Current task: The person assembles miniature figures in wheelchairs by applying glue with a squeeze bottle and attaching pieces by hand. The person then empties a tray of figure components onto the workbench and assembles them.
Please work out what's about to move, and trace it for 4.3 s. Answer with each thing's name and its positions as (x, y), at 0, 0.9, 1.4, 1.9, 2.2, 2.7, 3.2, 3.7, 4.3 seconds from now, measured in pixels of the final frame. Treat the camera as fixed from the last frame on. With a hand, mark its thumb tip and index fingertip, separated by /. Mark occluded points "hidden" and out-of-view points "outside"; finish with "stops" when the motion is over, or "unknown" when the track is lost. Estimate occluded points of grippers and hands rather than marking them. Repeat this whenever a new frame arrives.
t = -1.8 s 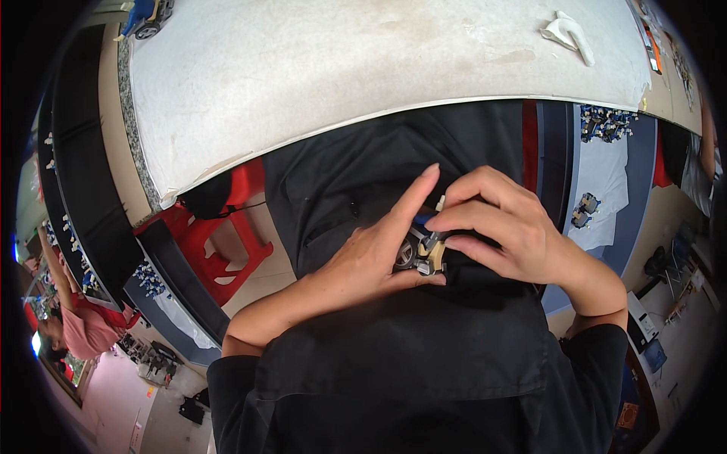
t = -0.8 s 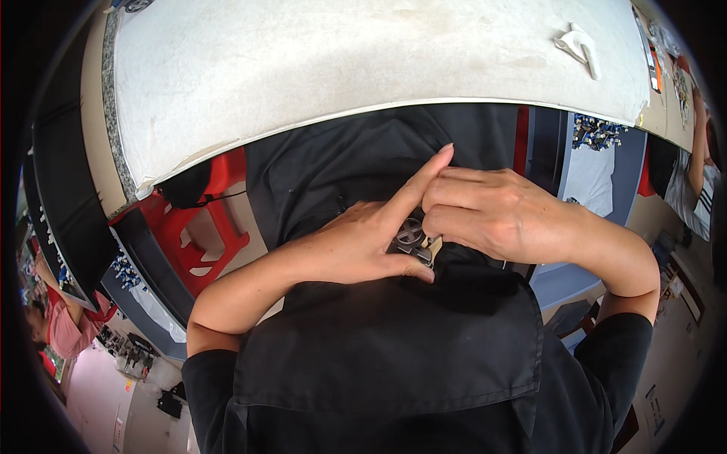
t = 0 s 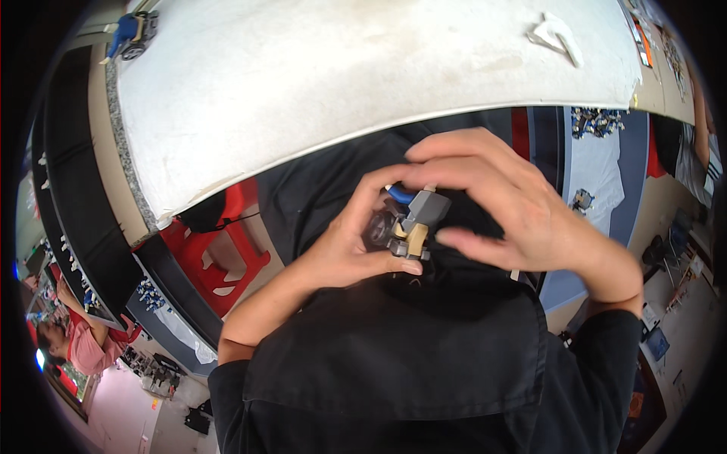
blue wheelchair figurine: (409, 222) (391, 210) (389, 193) (401, 200) (406, 212) (399, 226) (403, 222) (413, 207) (417, 203)
left hand: (417, 273)/(416, 178) (406, 264)/(380, 155) (388, 233)/(358, 135) (382, 183)/(396, 139) (390, 202)/(404, 144) (376, 207)/(387, 142) (382, 202)/(389, 141) (391, 189)/(391, 135) (411, 190)/(398, 137)
right hand: (449, 246)/(421, 189) (388, 247)/(399, 165) (394, 224)/(392, 147) (400, 224)/(395, 156) (397, 225)/(396, 172) (385, 217)/(382, 188) (389, 221)/(382, 178) (389, 224)/(395, 158) (399, 248)/(402, 157)

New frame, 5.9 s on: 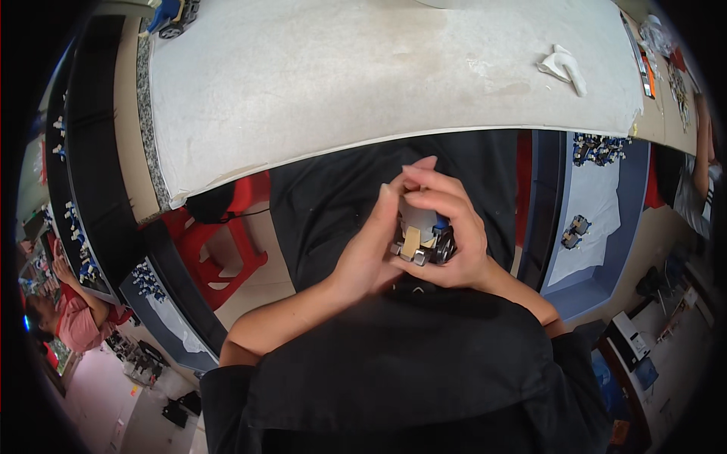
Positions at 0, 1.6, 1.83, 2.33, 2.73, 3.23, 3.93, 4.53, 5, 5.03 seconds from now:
blue wheelchair figurine: (423, 230) (446, 259) (441, 271) (444, 261) (494, 215) (527, 193) (495, 202) (463, 235) (480, 219) (480, 219)
left hand: (401, 189)/(429, 162) (420, 293)/(466, 240) (410, 298)/(462, 261) (419, 286)/(467, 256) (471, 256)/(501, 192) (497, 220)/(520, 146) (480, 224)/(498, 178) (450, 275)/(484, 202) (460, 256)/(485, 187) (458, 254)/(485, 192)
right hand: (396, 250)/(412, 192) (447, 289)/(444, 224) (435, 295)/(447, 254) (441, 286)/(453, 250) (488, 255)/(502, 203) (510, 219)/(549, 193) (497, 209)/(487, 197) (464, 259)/(468, 238) (477, 236)/(484, 212) (476, 236)/(484, 214)

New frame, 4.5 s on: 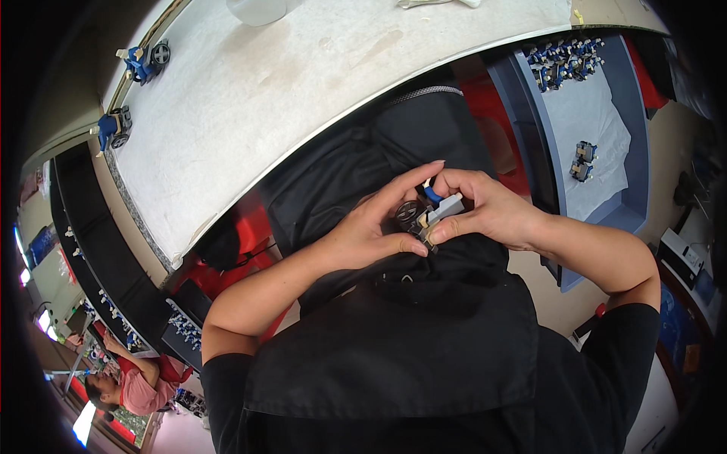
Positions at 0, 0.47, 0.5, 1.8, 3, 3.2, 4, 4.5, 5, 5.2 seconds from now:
blue wheelchair figurine: (426, 212) (435, 189) (436, 189) (430, 181) (577, 130) (572, 129) hidden hidden hidden hidden
blue wheelchair figurine: (144, 61) (144, 61) (144, 61) (144, 61) (144, 61) (144, 61) (144, 61) (148, 63) (210, 69) (212, 71)
translucent glue squeeze bottle: (257, 9) (257, 9) (257, 9) (257, 9) (257, 9) (257, 9) (257, 9) (257, 9) (303, 0) outside
left hand: (426, 257)/(437, 169) (428, 235)/(427, 155) (427, 234)/(429, 160) (420, 230)/(416, 154) (398, 193)/(404, 151) unknown
right hand: (432, 237)/(436, 212) (437, 208)/(441, 180) (437, 209)/(441, 182) (436, 196)/(442, 145) (578, 134)/(588, 120) (576, 133)/(583, 119) (524, 114)/(529, 103) (468, 122)/(474, 111) (321, 24)/outside (375, 26)/outside

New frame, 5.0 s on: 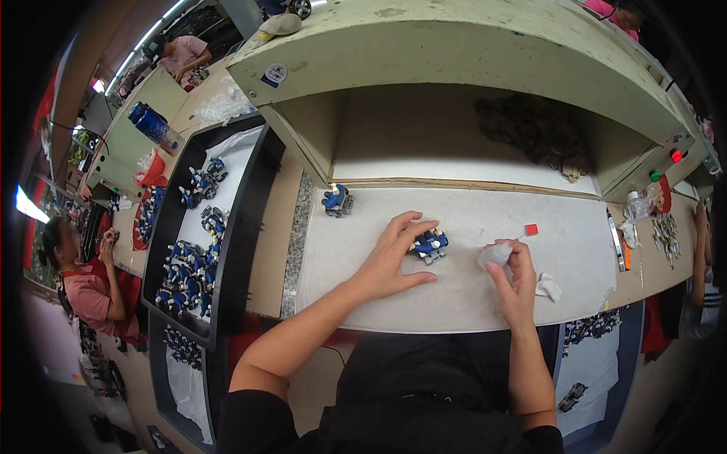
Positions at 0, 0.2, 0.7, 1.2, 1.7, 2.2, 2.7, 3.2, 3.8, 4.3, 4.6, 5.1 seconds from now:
translucent glue squeeze bottle: (495, 255) (522, 282) (515, 290) (519, 279) (510, 295) (514, 280) (513, 278) stops
left hand: (425, 268)/(435, 230) (431, 278)/(429, 229) (419, 259)/(396, 198) outside outside outside outside outside outside outside stops
right hand: (490, 269)/(497, 241) (513, 291)/(523, 265) (505, 299)/(524, 282) (508, 291)/(523, 270) (500, 310)/(508, 289) (505, 292)/(517, 271) (505, 287)/(518, 267) (502, 292)/(513, 271) stops

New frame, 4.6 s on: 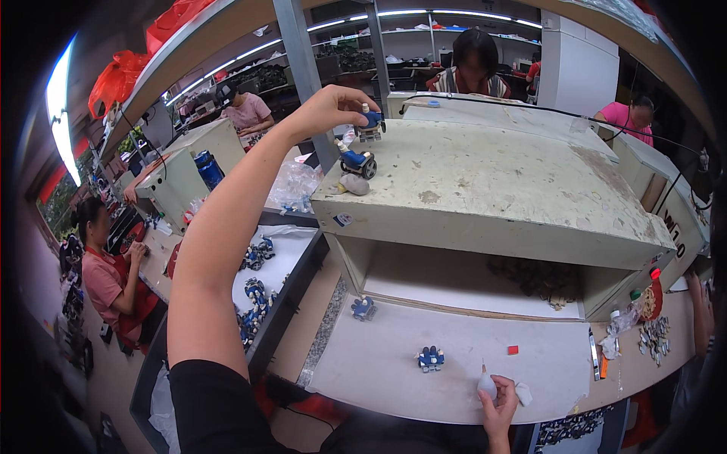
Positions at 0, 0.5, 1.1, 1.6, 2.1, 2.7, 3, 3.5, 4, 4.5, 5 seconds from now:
blue wheelchair figurine: (369, 124) (368, 125) (371, 125) (368, 134) (365, 139) (369, 137) (369, 137) hidden hidden hidden hidden
translucent glue squeeze bottle: (486, 386) (486, 386) (485, 387) (485, 386) (485, 386) (485, 383) (487, 389) (484, 384) (478, 390) (484, 383) (440, 445)
black plastic tray of figurines: (273, 284) (273, 284) (273, 284) (273, 284) (273, 284) (273, 284) (273, 284) (273, 284) (273, 284) (245, 295) (255, 292)
left hand: (364, 124)/(375, 113) (363, 126)/(375, 115) (369, 122)/(380, 108) (372, 122)/(363, 121) (361, 128)/(360, 124) (352, 109)/(359, 106) (326, 199)/(331, 185) (437, 331)/(441, 323) (201, 353)/(188, 350) (217, 335)/(193, 332) unknown
right hand: (480, 392)/(492, 380) (480, 392)/(492, 380) (480, 392)/(492, 380) (480, 392)/(491, 380) (479, 394)/(491, 381) (477, 396)/(491, 381) (481, 396)/(493, 383) (498, 380)/(510, 366) (487, 381)/(501, 365) (491, 375)/(506, 360) (329, 420)/(309, 427)

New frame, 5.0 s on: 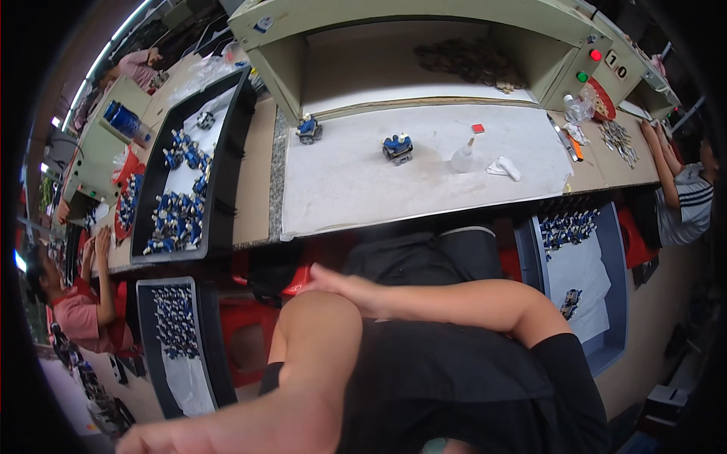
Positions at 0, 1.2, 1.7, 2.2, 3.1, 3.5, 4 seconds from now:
blue wheelchair figurine: (398, 149) (399, 151) (401, 156) (409, 156) stops
translucent glue squeeze bottle: (462, 159) (442, 106) (460, 139) (433, 132) (435, 144) stops
right hand: (320, 263)/(304, 289) (464, 179)/(479, 154) (484, 212)/(503, 194) (443, 210)/(463, 184) (435, 213)/(458, 186) stops

